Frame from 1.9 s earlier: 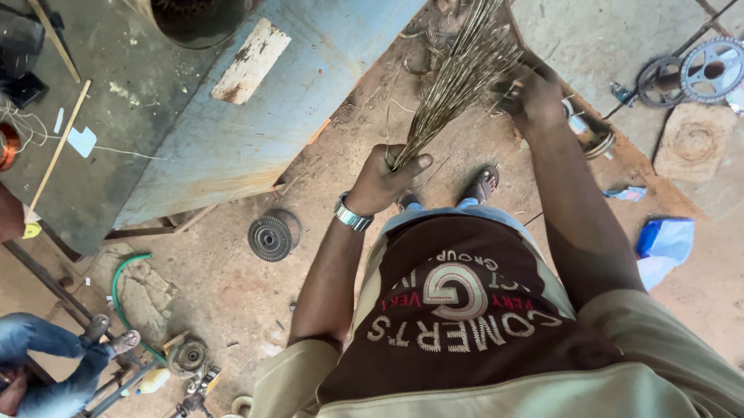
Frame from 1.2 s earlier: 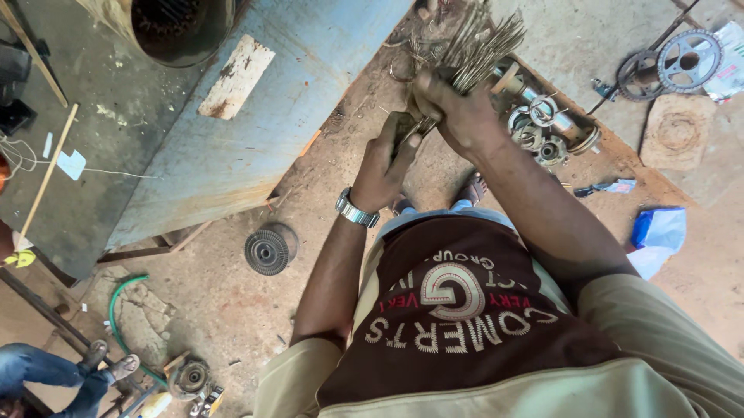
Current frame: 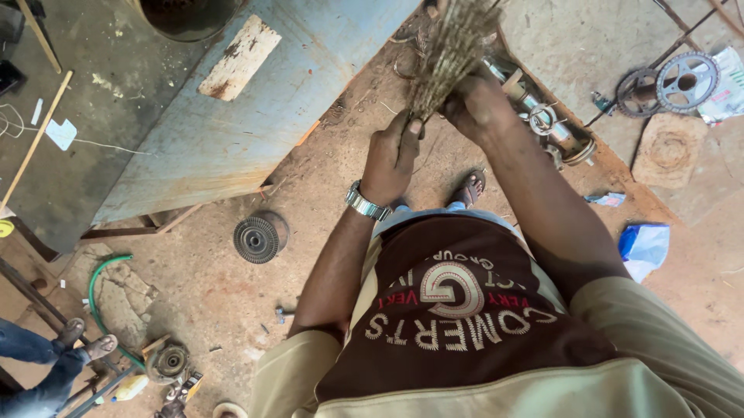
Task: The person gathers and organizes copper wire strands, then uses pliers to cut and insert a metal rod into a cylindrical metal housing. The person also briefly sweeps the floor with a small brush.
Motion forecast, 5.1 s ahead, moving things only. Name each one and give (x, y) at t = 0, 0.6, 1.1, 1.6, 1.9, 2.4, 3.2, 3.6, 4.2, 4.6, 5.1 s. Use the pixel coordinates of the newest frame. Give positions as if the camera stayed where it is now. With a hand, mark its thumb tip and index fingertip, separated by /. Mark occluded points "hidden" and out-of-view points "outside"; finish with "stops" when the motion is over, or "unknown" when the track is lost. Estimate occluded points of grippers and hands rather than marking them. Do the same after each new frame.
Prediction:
bundle of copper wire strands: (442, 67) (417, 73) (395, 85) (403, 82) (418, 80) (424, 80) (428, 79) (438, 83) (432, 76) (426, 93) (423, 84)
left hand: (415, 126)/(420, 126) (417, 115)/(417, 105) (440, 138)/(426, 136) (428, 134)/(419, 127) (431, 130)/(423, 129) (432, 133)/(422, 135) (411, 126)/(408, 99) (423, 120)/(421, 96) (413, 122)/(414, 102) (405, 130)/(408, 111) (410, 121)/(409, 104)
right hand: (443, 69)/(438, 61) (431, 119)/(434, 121) (441, 113)/(434, 110) (447, 106)/(439, 88) (443, 126)/(423, 102) (446, 121)/(433, 105) (458, 114)/(454, 100) (445, 125)/(446, 124) (440, 122)/(441, 115) (421, 124)/(416, 126) (427, 123)/(419, 122)

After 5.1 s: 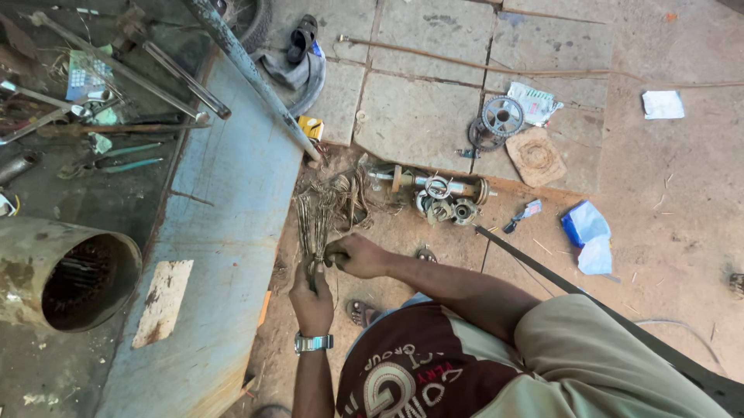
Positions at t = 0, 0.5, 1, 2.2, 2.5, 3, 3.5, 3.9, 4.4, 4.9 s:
bundle of copper wire strands: (314, 235) (317, 239) (306, 240) (323, 221) (326, 220) (326, 227) (333, 222) (317, 260) (332, 251) (378, 287)
left hand: (319, 267)/(312, 254) (325, 266)/(319, 248) (318, 264)/(312, 252) (324, 266)/(322, 255) (323, 263)/(324, 250) (328, 259)/(324, 252) (337, 255)/(333, 252) (313, 252)/(312, 260) (341, 265)/(330, 263) (330, 245)/(337, 269)
right hand: (335, 258)/(329, 260) (334, 260)/(334, 264) (334, 263)/(331, 261) (340, 262)/(323, 259) (342, 261)/(321, 258) (341, 250)/(316, 250) (348, 249)/(342, 243) (345, 248)/(338, 235) (346, 244)/(348, 238) (369, 225)/(375, 235)

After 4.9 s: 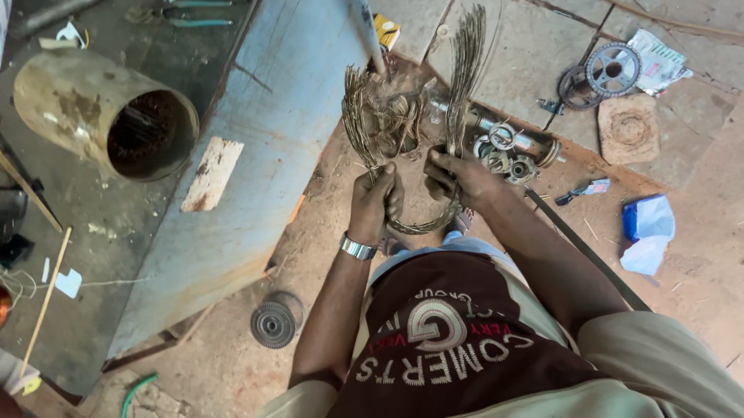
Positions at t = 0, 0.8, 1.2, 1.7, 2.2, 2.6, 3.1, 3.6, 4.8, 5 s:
bundle of copper wire strands: (424, 221) (413, 227) (411, 117) (470, 142) (427, 140) hidden hidden hidden hidden hidden
left hand: (389, 164)/(389, 192) (379, 155)/(391, 167) (362, 178)/(351, 167) (362, 294)/(370, 304) (348, 268)/(347, 271) (387, 312)/(386, 320) (321, 276)/(311, 277) (284, 290)/(279, 294) (317, 294)/(321, 301) (346, 299)/(353, 309)
right hand: (433, 154)/(435, 167) (407, 175)/(415, 183) (424, 157)/(429, 157) (471, 159)/(474, 161) (422, 165)/(428, 141) (502, 200)/(521, 202) (385, 182)/(390, 174) (309, 194)/(310, 190) (244, 210)/(219, 202) (242, 219)/(210, 213)

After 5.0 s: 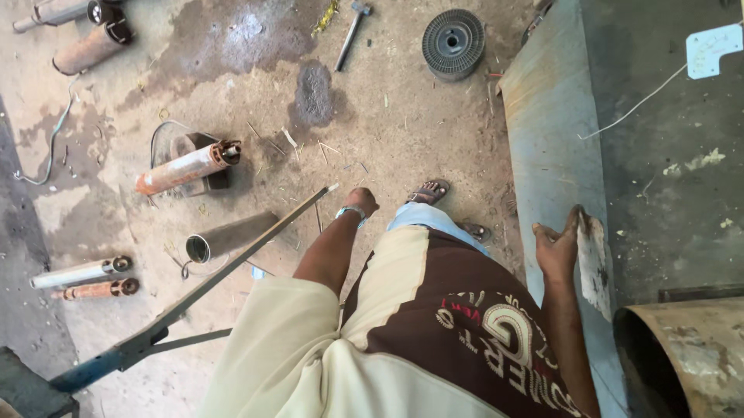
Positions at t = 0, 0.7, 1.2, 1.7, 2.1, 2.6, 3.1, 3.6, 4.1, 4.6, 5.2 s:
left hand: (387, 204)/(375, 197) (428, 188)/(422, 180) (481, 203)/(486, 182) (549, 212)/(579, 176) (493, 194)/(521, 150) (379, 197)/(366, 156) (349, 178)/(330, 148) (325, 199)/(305, 189) (352, 208)/(332, 206) (318, 185)/(300, 187) (206, 88)/(195, 89)
right hand: (534, 218)/(578, 195) (541, 241)/(587, 223) (538, 293)/(555, 289) (544, 345)/(561, 346) (540, 302)/(551, 289) (493, 234)/(499, 223) (510, 178)/(508, 179) (438, 90)/(437, 87) (465, 115)/(464, 118) (400, 76)/(404, 78) (288, 15)/(293, 21)

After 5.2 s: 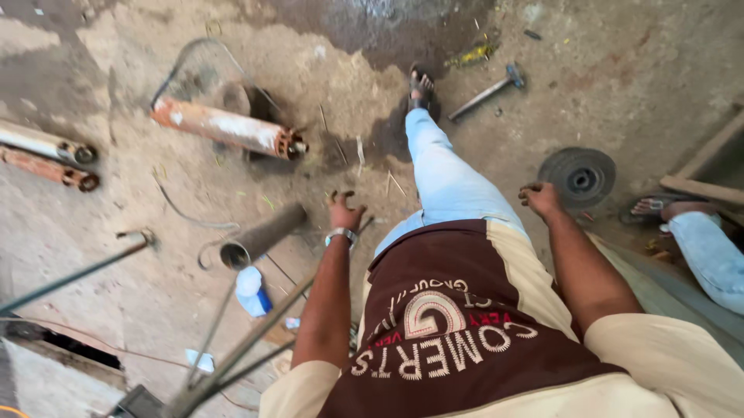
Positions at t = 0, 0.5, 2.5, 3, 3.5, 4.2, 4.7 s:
wooden mallet: hidden hidden (400, 80) (389, 90) (379, 100) (344, 38) (233, 44)
left hand: (373, 193)/(354, 175) outside outside outside outside outside outside
right hand: (509, 178)/(504, 175) outside (412, 31)/(412, 37) unknown

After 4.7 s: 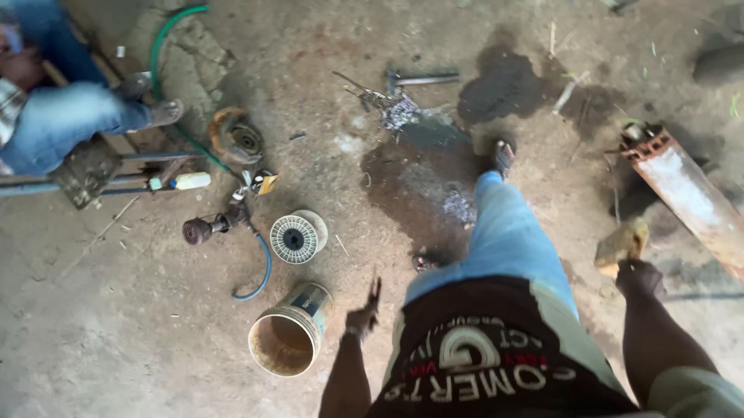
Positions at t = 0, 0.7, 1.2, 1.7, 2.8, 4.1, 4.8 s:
wooden mallet: (622, 246) outside outside outside outside outside outside
red-handled pliers and green screwdriver: (373, 297) (412, 64) outside outside outside outside outside
left hand: (385, 293)/(384, 307) (423, 60)/(421, 64) outside outside outside outside outside
right hand: (609, 245)/(618, 247) outside outside outside outside outside outside

